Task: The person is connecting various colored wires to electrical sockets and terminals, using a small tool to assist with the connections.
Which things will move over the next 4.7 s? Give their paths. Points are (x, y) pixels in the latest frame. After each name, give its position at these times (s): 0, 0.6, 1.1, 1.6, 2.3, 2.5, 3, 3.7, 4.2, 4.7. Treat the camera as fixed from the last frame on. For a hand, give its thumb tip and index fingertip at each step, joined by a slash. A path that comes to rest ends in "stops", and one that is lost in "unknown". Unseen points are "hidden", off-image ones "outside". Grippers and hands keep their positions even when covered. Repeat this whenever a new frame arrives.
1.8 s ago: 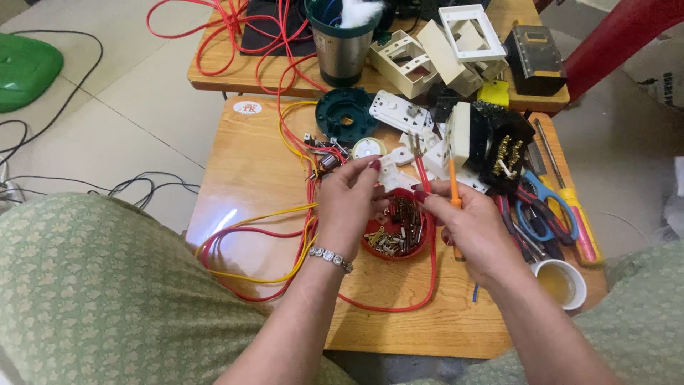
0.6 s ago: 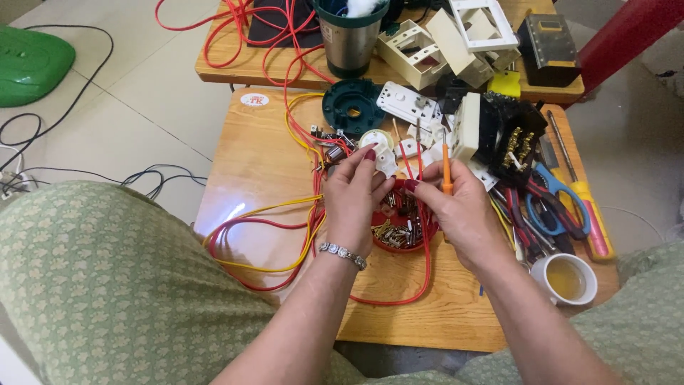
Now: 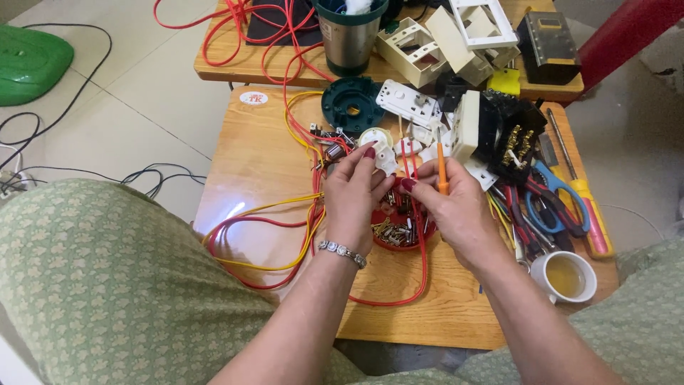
red cable with brass plug pins: (423, 255) (423, 252) (423, 252) (424, 243) (415, 220) (404, 173) (401, 170) (413, 201) (413, 208) (418, 218)
left hand: (371, 156)/(374, 148) (370, 156)/(374, 149) (370, 155)/(373, 149) (370, 152)/(375, 144) (367, 152)/(374, 144) (369, 152)/(377, 144) (381, 155)/(386, 146) (382, 148)/(382, 148) (380, 150)/(384, 149) (390, 148)/(393, 136)
right hand: (409, 184)/(419, 173) (403, 194)/(411, 182) (398, 191)/(403, 187) (402, 180)/(402, 180) (403, 181)/(405, 183) (403, 182)/(409, 181) (399, 188)/(409, 182) (406, 178)/(412, 178) (405, 177)/(406, 183) (410, 176)/(410, 188)

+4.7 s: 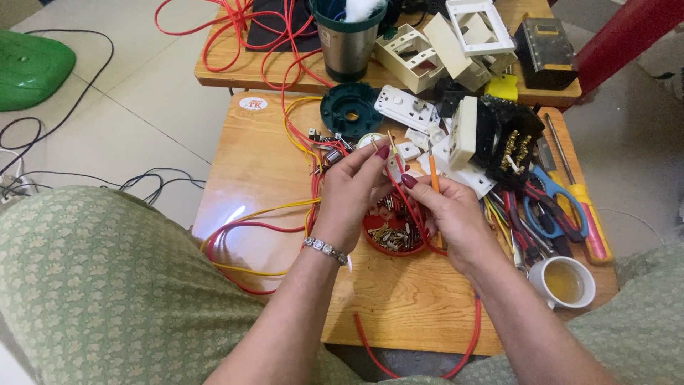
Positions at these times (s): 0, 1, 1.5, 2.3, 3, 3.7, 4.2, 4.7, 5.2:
white plastic plug housing: (393, 167) (384, 181) (385, 175) (392, 172) (392, 169) (397, 169) stops
red cable with brass plug pins: (417, 222) (408, 231) (407, 228) (397, 183) (411, 222) (424, 225) (428, 231) stops
left hand: (388, 154)/(391, 142) (388, 161)/(378, 159) (388, 159)/(380, 155) (394, 159)/(384, 157) (397, 154)/(388, 151) (399, 155)/(389, 152) stops
right hand: (409, 181)/(409, 193) (400, 196)/(401, 205) (400, 192)/(403, 203) (391, 190)/(394, 186) (403, 180)/(396, 183) (404, 184)/(401, 185) (406, 189)/(402, 188) (402, 187)/(399, 187) (400, 190)/(400, 186)

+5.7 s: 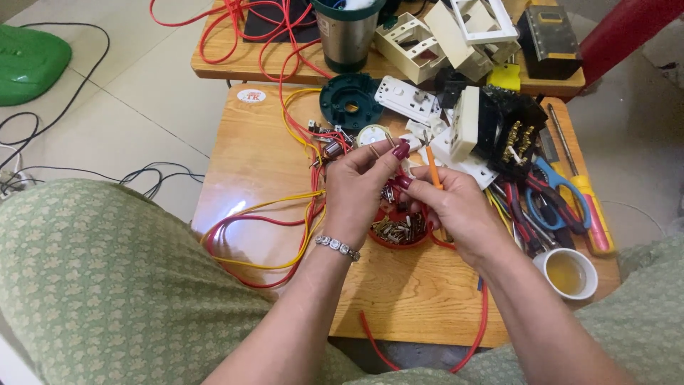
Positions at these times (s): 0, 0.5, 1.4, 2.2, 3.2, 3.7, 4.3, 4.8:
white plastic plug housing: (404, 166) (404, 164) (398, 173) (384, 188) stops
red cable with brass plug pins: (430, 229) (430, 228) (430, 229) (420, 250) stops
small orange screwdriver: (434, 175) (434, 174) (437, 174) (429, 193) (433, 181) (435, 175) stops
left hand: (405, 152)/(397, 141) (407, 151)/(398, 143) (405, 161)/(397, 151) (378, 179)/(379, 165) stops
right hand: (406, 183)/(405, 182) (403, 180)/(401, 182) (406, 180)/(404, 184) (416, 218)/(415, 216) (423, 203)/(418, 200) (416, 221)/(412, 218) (426, 215)/(416, 213) (428, 213)/(413, 211)

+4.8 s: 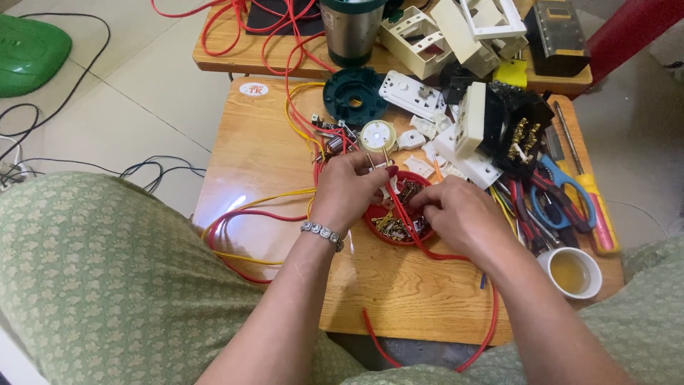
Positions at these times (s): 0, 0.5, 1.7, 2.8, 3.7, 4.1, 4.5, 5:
right hand: (431, 212)/(416, 210) (424, 227)/(415, 221) (432, 207)/(428, 209) (420, 231)/(420, 232) (422, 229)/(415, 214) (427, 213)/(427, 207) (423, 233)/(419, 230) (422, 194)/(419, 179)

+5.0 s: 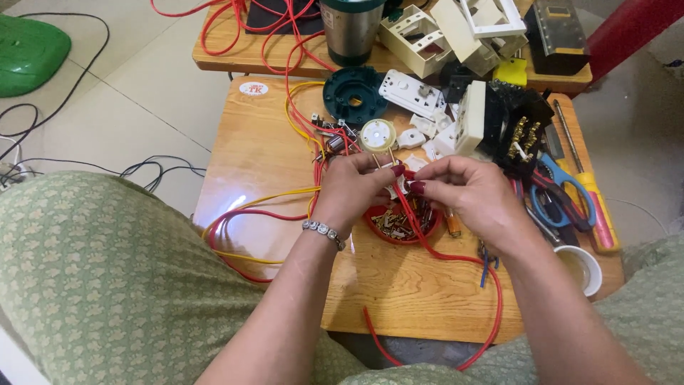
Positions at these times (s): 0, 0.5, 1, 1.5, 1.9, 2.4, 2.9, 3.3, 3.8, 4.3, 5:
right hand: (422, 192)/(419, 177) (413, 198)/(413, 182) (413, 193)/(418, 181) (415, 192)/(415, 181) (416, 192)/(414, 183) (411, 183)/(415, 176) (408, 188)/(410, 180) (409, 189)/(410, 183) (414, 186)/(423, 177) (409, 189)/(418, 177) (418, 181)/(419, 172)

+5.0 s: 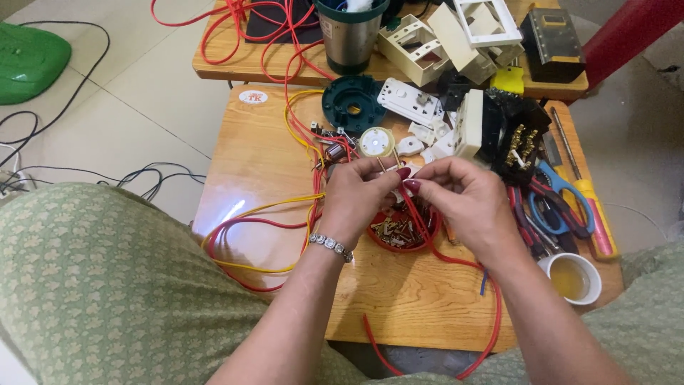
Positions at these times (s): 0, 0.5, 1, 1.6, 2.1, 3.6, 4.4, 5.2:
left hand: (399, 178)/(394, 166) (399, 181)/(395, 166) (400, 181)/(396, 167) (403, 180)/(399, 167) (400, 188)/(394, 181) (401, 187)/(397, 176) stops
right hand: (417, 189)/(417, 180) (416, 188)/(417, 177) (416, 193)/(417, 181) (413, 197)/(412, 186) (444, 225)/(438, 217) (424, 204)/(421, 192) (432, 200)/(426, 191) (432, 205)/(419, 193)

